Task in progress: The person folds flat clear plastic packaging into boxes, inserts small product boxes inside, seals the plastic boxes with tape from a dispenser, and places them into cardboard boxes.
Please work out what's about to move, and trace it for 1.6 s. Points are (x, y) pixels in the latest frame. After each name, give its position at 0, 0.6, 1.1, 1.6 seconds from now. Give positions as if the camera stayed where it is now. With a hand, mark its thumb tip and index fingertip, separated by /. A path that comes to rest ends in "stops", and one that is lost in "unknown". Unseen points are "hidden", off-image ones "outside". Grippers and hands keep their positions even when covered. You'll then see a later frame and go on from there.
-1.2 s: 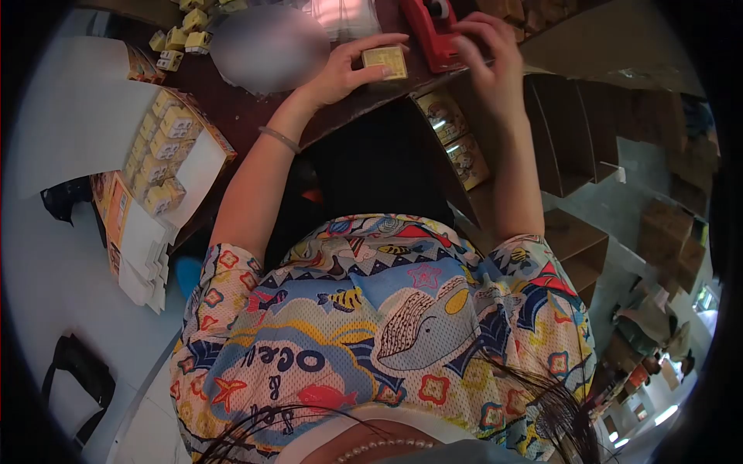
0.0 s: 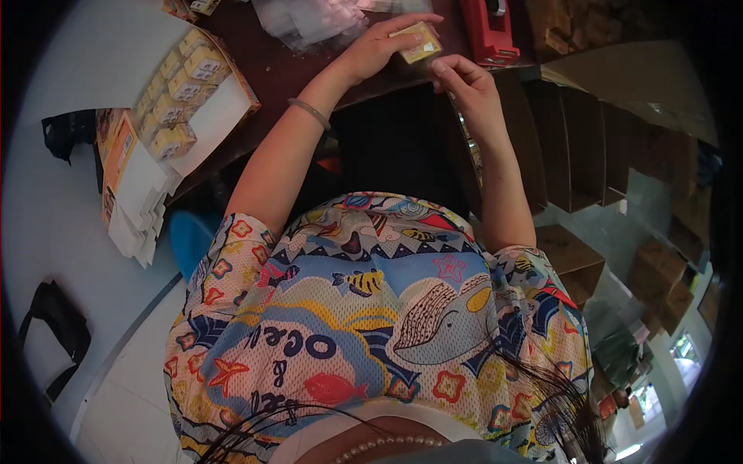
clear plastic pack of small yellow boxes: (416, 44) (380, 50) (182, 120) (201, 110)
left hand: (420, 40)/(440, 23) (346, 32)/(366, 24) (242, 138)/(258, 129) (279, 125)/(297, 119)
right hand: (436, 66)/(428, 71) (393, 100)/(411, 64) (193, 119)/(166, 104) (310, 3)/outside

